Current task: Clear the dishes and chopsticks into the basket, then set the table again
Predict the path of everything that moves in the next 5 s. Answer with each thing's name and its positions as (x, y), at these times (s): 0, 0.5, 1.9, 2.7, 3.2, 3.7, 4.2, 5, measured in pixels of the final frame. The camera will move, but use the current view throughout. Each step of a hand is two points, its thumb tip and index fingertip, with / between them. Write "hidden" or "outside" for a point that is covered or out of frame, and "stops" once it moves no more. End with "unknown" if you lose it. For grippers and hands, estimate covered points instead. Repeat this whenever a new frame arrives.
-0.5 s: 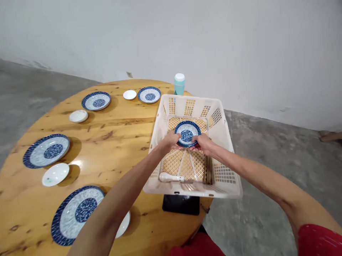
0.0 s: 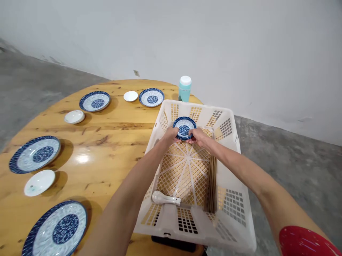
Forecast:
right hand: (187, 135)/(186, 134) (187, 131)/(186, 129) (181, 130)/(181, 128) (186, 136)/(188, 139) (214, 166)/(209, 154) outside unknown

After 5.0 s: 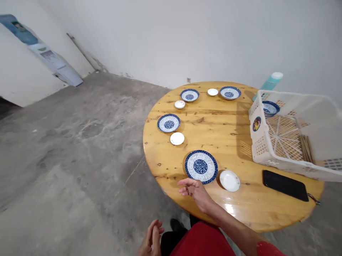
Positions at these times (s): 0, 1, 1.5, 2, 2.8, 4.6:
left hand: (156, 226)/(157, 222) (87, 186)/(98, 185) (89, 145)/(95, 148) unknown
right hand: (185, 189)/(181, 185) (106, 180)/(108, 175) (113, 127)/(111, 125) (113, 113)/(112, 114) (116, 86)/(115, 88) (161, 69)/(162, 68)

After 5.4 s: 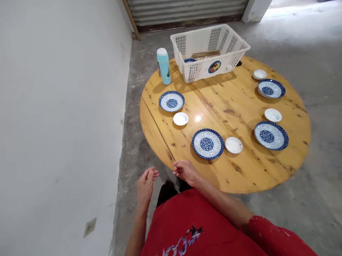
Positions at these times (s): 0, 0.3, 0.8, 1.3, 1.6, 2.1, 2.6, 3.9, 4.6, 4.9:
blue-and-white patterned plate: (172, 102) (172, 102) (171, 102) (171, 94) (191, 117) (208, 148) (206, 145) (196, 160) (199, 192) (212, 199)
left hand: (152, 170)/(155, 169) (153, 131)/(155, 133) (161, 102)/(161, 107) (161, 98)/(159, 101) (177, 112)/(175, 117) (197, 137)/(196, 139) (196, 134)/(191, 138) (191, 153)/(185, 157) (192, 181)/(187, 183) (207, 187)/(200, 187)
right hand: (177, 166)/(175, 165) (190, 161)/(189, 160) (178, 145)/(179, 146) (183, 143)/(183, 143) (208, 138)/(205, 139) (219, 157)/(217, 162) (217, 155)/(216, 161) (210, 173)/(210, 176) (212, 217)/(207, 217) (226, 228)/(218, 225)

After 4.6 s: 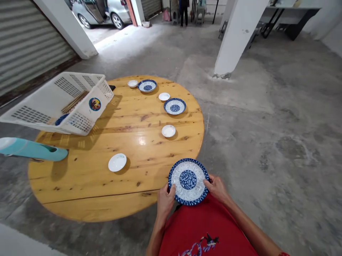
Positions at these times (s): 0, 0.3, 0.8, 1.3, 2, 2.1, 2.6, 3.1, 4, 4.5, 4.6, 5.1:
blue-and-white patterned plate: (188, 181) (197, 172) (235, 133) (226, 117) (183, 100) (179, 100) (174, 105) (174, 105) (178, 105) (194, 87) (198, 80) (201, 69)
left hand: (174, 184)/(175, 190) (183, 172)/(183, 179) (223, 133)/(222, 138) (216, 120)/(216, 124) (178, 106)/(180, 110) (175, 107)/(177, 110) (171, 109)/(173, 114) (171, 110)/(171, 114) (173, 109)/(175, 112) (189, 90)/(190, 93) (193, 84)/(194, 87) (197, 73)/(198, 75)
right hand: (204, 180)/(205, 185) (213, 174)/(212, 178) (248, 134)/(247, 139) (235, 115)/(235, 121) unknown

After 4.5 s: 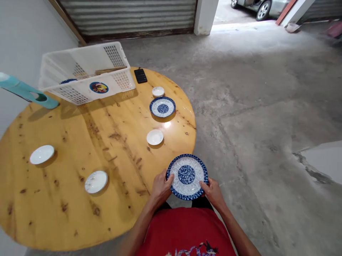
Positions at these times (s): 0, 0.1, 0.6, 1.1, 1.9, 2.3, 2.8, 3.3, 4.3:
blue-and-white patterned plate: (186, 176) (205, 174) (237, 165) (213, 127) (168, 102) (161, 103) (161, 106) (161, 106) (175, 102)
left hand: (172, 174)/(172, 177) (190, 172)/(189, 175) (221, 163)/(220, 166) (201, 130)/(200, 133) (161, 109)/(164, 114) (156, 110)/(159, 115) (157, 111)/(156, 118) (155, 110)/(155, 117) (172, 101)/(171, 110)
right hand: (200, 181)/(201, 185) (219, 181)/(220, 185) (252, 169)/(251, 174) (225, 126)/(227, 130) (177, 97)/(181, 98) (169, 97)/(172, 96) (167, 98)/(170, 98) (166, 98)/(169, 99) (178, 95)/(178, 97)

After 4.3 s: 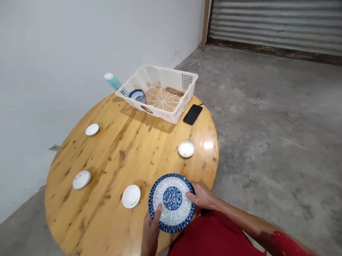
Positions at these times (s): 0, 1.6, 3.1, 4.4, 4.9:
blue-and-white patterned plate: (172, 201) (249, 152) (163, 85) (169, 108) (169, 108)
left hand: (162, 205)/(162, 200) (248, 152)/(242, 154) (160, 90)/(161, 90) (166, 111)/(164, 114) (166, 110)/(164, 115)
right hand: (188, 193)/(189, 192) (270, 145)/(265, 148) (172, 78)/(172, 78) (174, 99)/(173, 97) (174, 100)/(173, 98)

